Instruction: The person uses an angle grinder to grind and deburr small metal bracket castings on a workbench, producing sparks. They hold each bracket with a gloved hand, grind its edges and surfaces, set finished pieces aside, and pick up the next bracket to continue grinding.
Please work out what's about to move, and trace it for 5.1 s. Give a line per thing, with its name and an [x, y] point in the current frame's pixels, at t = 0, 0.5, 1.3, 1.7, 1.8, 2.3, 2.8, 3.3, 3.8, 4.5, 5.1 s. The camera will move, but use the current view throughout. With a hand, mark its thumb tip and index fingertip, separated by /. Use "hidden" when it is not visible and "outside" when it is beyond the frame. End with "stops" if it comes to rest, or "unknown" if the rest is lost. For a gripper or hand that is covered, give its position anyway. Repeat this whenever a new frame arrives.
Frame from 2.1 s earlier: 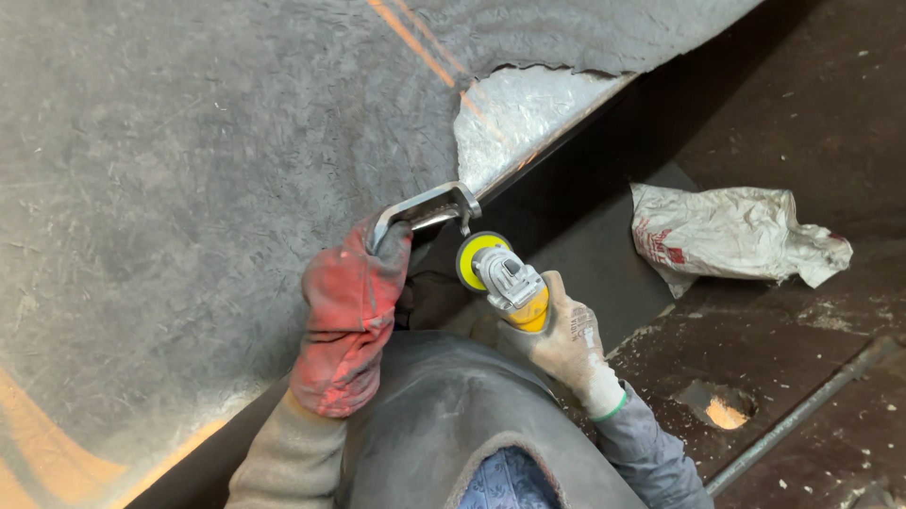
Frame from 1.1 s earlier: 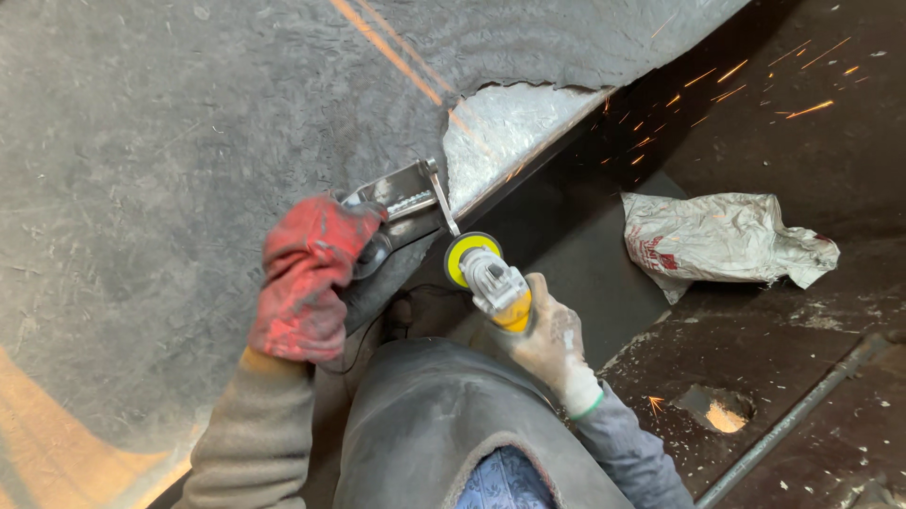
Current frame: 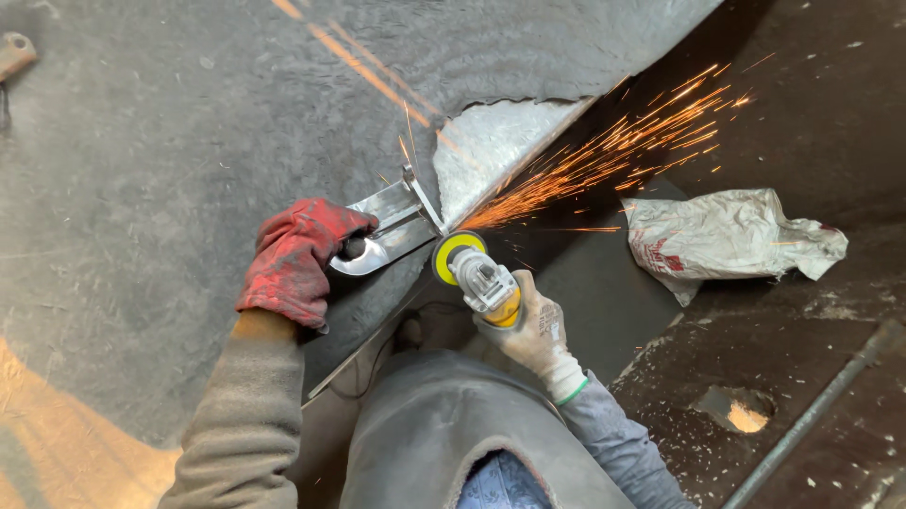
yellow angle grinder: [486, 286] [602, 322] [599, 313] [517, 290] [500, 287] [496, 285] [491, 289] [480, 281] [594, 300] [592, 287] [469, 162]
shiny metal bracket: [391, 225] [390, 228] [406, 210] [411, 236] [411, 236] [410, 230] [411, 228] [409, 220] [363, 173] [413, 206] [392, 193]
left hand: [367, 225]/[319, 189] [377, 275]/[356, 213] [388, 242]/[377, 223] [381, 253]/[375, 244] [382, 254]/[378, 242] [384, 252]/[388, 229] [384, 248]/[396, 217] [384, 239]/[402, 195] [343, 206]/[307, 150] [387, 224]/[381, 180] [377, 214]/[373, 172]
right hand: [474, 314]/[503, 281] [593, 319]/[605, 290] [587, 318]/[598, 289] [503, 327]/[527, 286] [486, 323]/[513, 282] [479, 318]/[509, 278] [479, 320]/[507, 280] [471, 314]/[499, 277] [587, 301]/[589, 270] [582, 288]/[588, 256] [448, 198]/[486, 147]

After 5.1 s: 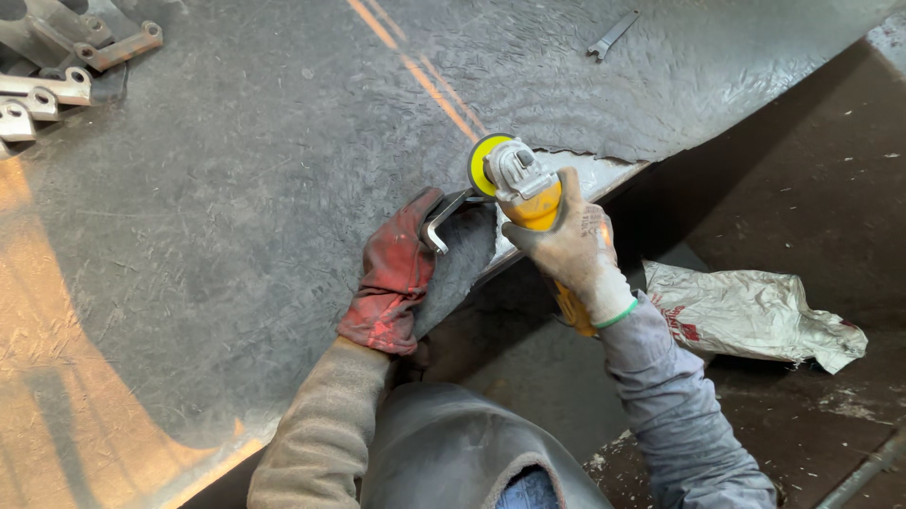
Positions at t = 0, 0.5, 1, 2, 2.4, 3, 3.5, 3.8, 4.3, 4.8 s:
yellow angle grinder: [529, 201] [520, 199] [499, 205] [505, 200] [471, 220] [462, 209] [492, 207] [561, 257] [535, 249] [538, 249]
shiny metal bracket: [446, 216] [445, 216] [435, 224] [439, 221] [439, 236] [445, 238] [432, 230] [445, 213] [432, 207] [433, 207]
left hand: [428, 233]/[433, 194] [430, 232]/[435, 192] [429, 227]/[440, 201] [435, 230]/[437, 198] [432, 236]/[434, 206] [434, 232]/[436, 202] [429, 228]/[430, 200] [418, 224]/[419, 187] [407, 223]/[407, 188] [406, 224]/[405, 189]
right hand: [505, 230]/[547, 190] [495, 230]/[534, 185] [485, 241]/[523, 193] [481, 239]/[520, 199] [464, 257]/[493, 199] [471, 249]/[476, 181] [480, 242]/[508, 191] [533, 246]/[560, 222] [515, 230]/[534, 210] [516, 233]/[541, 213]

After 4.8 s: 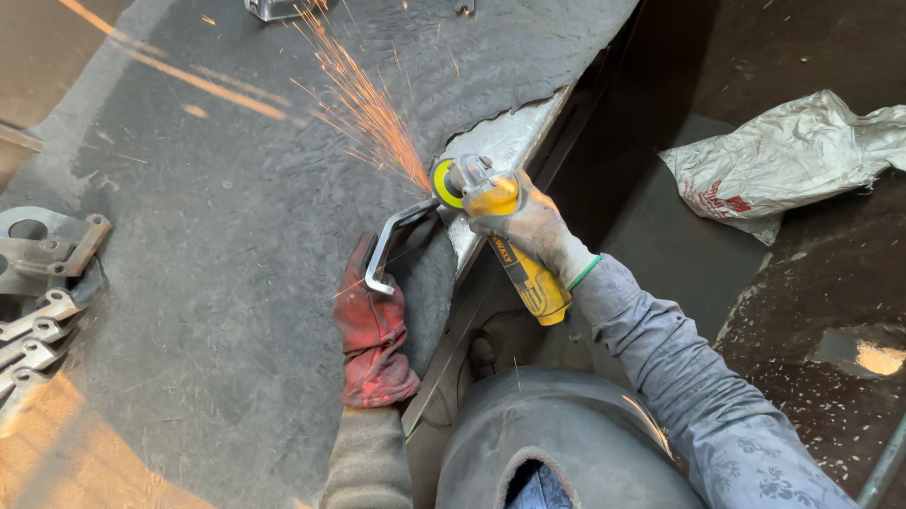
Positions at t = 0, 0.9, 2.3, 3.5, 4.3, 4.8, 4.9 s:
yellow angle grinder: [505, 229] [483, 214] [526, 270] [522, 268] [524, 268] [522, 276] [518, 293]
shiny metal bracket: [398, 238] [399, 244] [439, 281] [443, 290] [441, 289] [437, 287] [432, 287]
left hand: [381, 265]/[364, 235] [393, 263]/[380, 235] [397, 248]/[382, 239] [403, 258]/[394, 250] [400, 247]/[395, 241] stops
right hand: [475, 227]/[493, 192] [456, 234]/[488, 171] [509, 282]/[514, 249] [504, 295]/[508, 249] [505, 297]/[514, 252] [508, 313]/[518, 260] [509, 326]/[519, 273]

